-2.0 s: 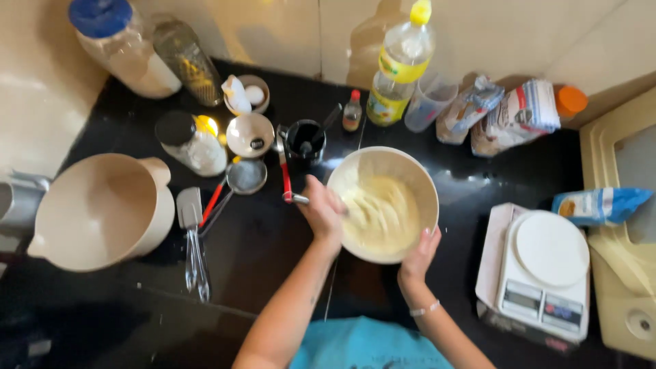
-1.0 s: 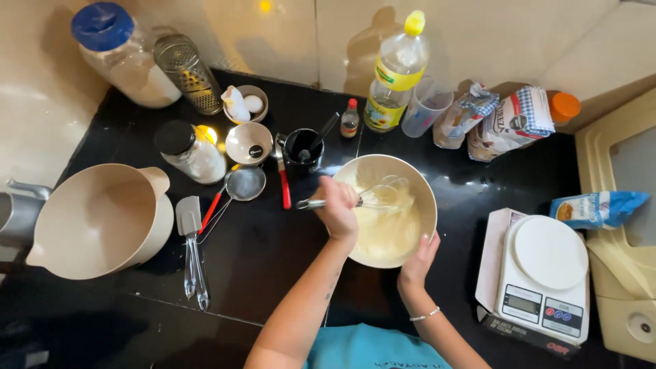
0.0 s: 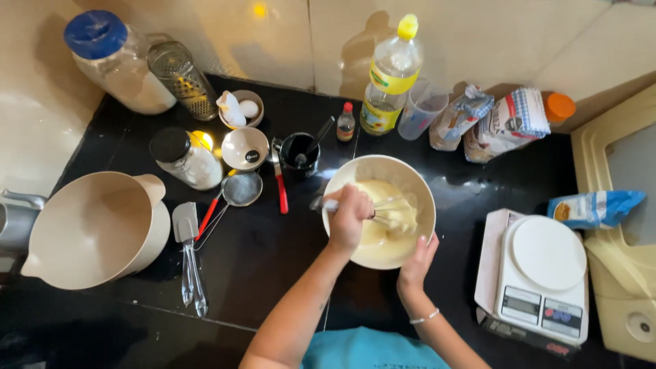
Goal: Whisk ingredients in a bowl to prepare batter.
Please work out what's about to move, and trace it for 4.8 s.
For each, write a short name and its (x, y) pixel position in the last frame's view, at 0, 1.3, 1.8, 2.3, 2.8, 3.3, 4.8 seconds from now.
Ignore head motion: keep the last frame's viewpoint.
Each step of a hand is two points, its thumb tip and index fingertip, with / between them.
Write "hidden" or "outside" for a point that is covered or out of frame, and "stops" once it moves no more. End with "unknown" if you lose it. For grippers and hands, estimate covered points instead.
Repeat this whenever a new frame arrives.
metal balloon whisk: (369, 210) (343, 204) (332, 207) (333, 205) (343, 214) (351, 213) (332, 211)
left hand: (353, 181)/(357, 216) (311, 174)/(327, 202) (294, 179)/(320, 204) (294, 181)/(320, 207) (314, 178)/(330, 213) (329, 174)/(341, 207) (296, 183)/(327, 208)
right hand: (426, 237)/(429, 227) (420, 236)/(424, 230) (426, 219)/(428, 208) (427, 225)/(431, 215) (428, 226)/(431, 216) (427, 229)/(431, 218) (434, 229)/(438, 221)

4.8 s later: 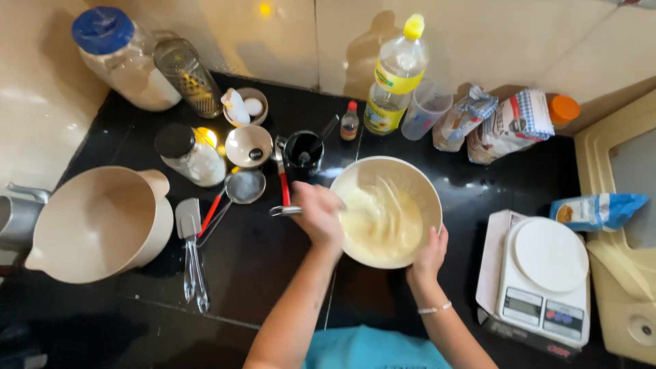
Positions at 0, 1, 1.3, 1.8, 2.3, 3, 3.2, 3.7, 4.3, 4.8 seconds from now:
metal balloon whisk: (334, 209) (357, 216) (354, 218) (347, 221) (344, 208) (351, 207) (360, 214) (353, 196) (358, 199) (350, 222)
left hand: (299, 180)/(329, 207) (330, 181)/(341, 210) (325, 181)/(335, 211) (315, 186)/(331, 217) (316, 180)/(338, 207) (322, 176)/(339, 206) (348, 178)/(352, 211) (336, 166)/(345, 202) (364, 161)/(362, 187) (318, 196)/(338, 225)
right hand: (435, 229)/(439, 220) (433, 230)/(438, 221) (433, 230)/(438, 222) (433, 229)/(437, 222) (434, 231)/(438, 223) (431, 233)/(436, 225) (430, 233)/(436, 225) (426, 203)/(433, 186) (433, 208)/(436, 193) (435, 220)/(443, 207)

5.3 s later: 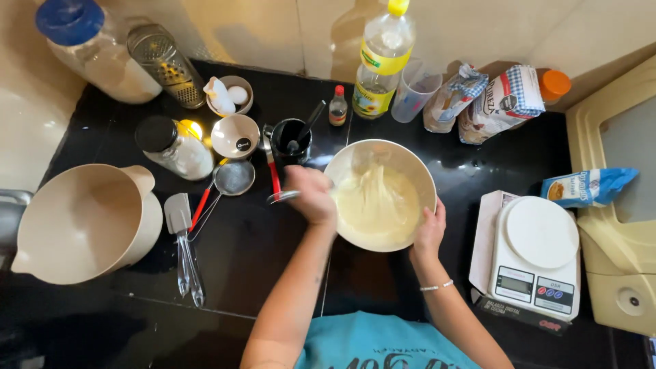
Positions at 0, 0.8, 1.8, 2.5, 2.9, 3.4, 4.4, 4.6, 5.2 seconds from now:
metal balloon whisk: (330, 187) (331, 181) (345, 198) (356, 201) (359, 194) (333, 187) (331, 195) (334, 188) (348, 203)
left hand: (291, 163)/(328, 187) (283, 164)/(306, 187) (321, 163)/(333, 194) (336, 161)/(347, 192) (345, 162)/(349, 194) (324, 155)/(333, 189) (317, 174)/(327, 187) (288, 168)/(308, 193) (330, 172)/(341, 203)

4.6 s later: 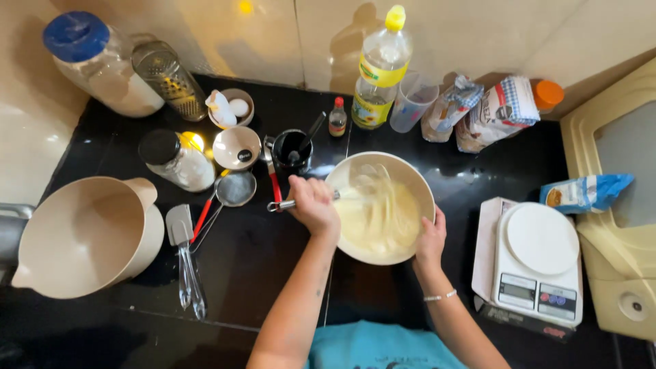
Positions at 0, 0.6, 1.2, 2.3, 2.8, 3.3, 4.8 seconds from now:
metal balloon whisk: (334, 195) (348, 209) (380, 190) (451, 180) (411, 176) (452, 151) (406, 200)
round cream bowl of batter: (379, 207) (377, 205) (373, 205) (373, 205) (373, 202) (370, 195) (369, 200)
left hand: (289, 175)/(308, 200) (330, 178)/(342, 210) (421, 179)/(409, 176) (293, 228)/(294, 221) (331, 201)/(320, 183) (319, 195)/(320, 178) (322, 192)/(322, 176)
right hand: (425, 218)/(431, 204) (425, 217)/(432, 203) (379, 214)/(394, 182) (491, 171)/(467, 173) (418, 166)/(414, 170) (479, 130)/(461, 142) (405, 192)/(399, 209)

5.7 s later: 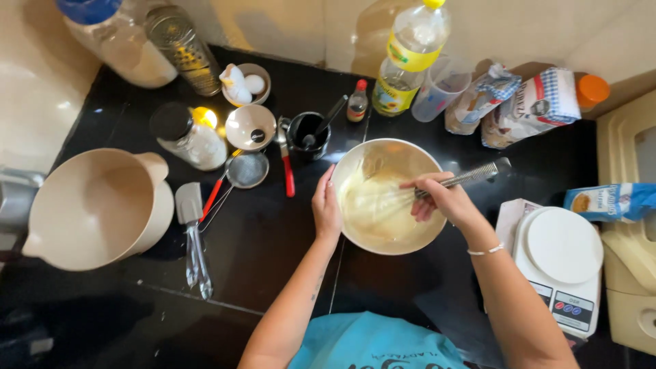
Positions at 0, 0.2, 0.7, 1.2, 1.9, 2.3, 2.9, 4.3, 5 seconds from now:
metal balloon whisk: (420, 192) (428, 184) (420, 188) (421, 192) (424, 189) (448, 168) (424, 192) (442, 179) (446, 168)
left hand: (330, 184)/(333, 167) (331, 183)/(334, 166) (330, 184)/(332, 167) (333, 191)/(328, 177) (332, 186)/(335, 170) (331, 193)/(331, 175) (330, 192)/(329, 176) (334, 180)/(336, 164) (329, 212)/(323, 203)
right hand: (418, 184)/(404, 187) (422, 174)/(411, 178) (417, 178)/(405, 181) (416, 183)/(405, 186) (418, 180)/(406, 184) (450, 156)/(436, 156) (419, 182)/(409, 188) (434, 164)/(425, 168) (446, 155)/(432, 156)

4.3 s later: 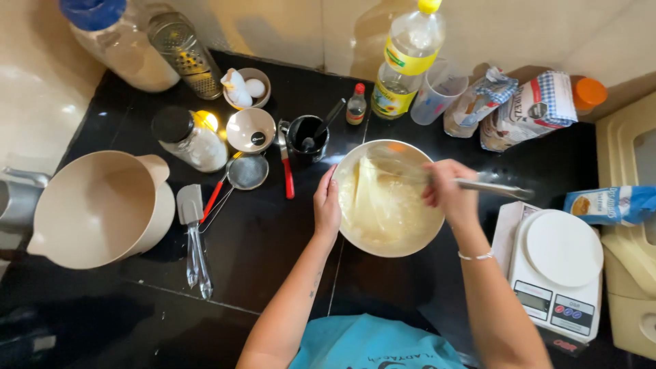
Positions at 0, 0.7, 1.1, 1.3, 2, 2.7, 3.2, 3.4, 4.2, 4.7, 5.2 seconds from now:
metal balloon whisk: (439, 180) (443, 169) (424, 185) (414, 188) (432, 184) (417, 183) (399, 197) (416, 184) (399, 193) (407, 188) (437, 176)
left hand: (333, 182)/(335, 166) (328, 213)/(321, 205) (331, 176)/(336, 161) (332, 177)/(336, 162) (325, 192)/(319, 183) (334, 179)/(338, 166) (332, 183)/(336, 169) stops
right hand: (431, 166)/(422, 170) (442, 157)/(429, 158) (417, 174)/(408, 179) (410, 173)/(402, 178) (426, 172)/(418, 174) (409, 172)/(402, 178) (383, 188)/(391, 201) (410, 175)/(422, 189) (384, 187)/(391, 204) (401, 180)/(401, 194) (439, 163)/(427, 170)

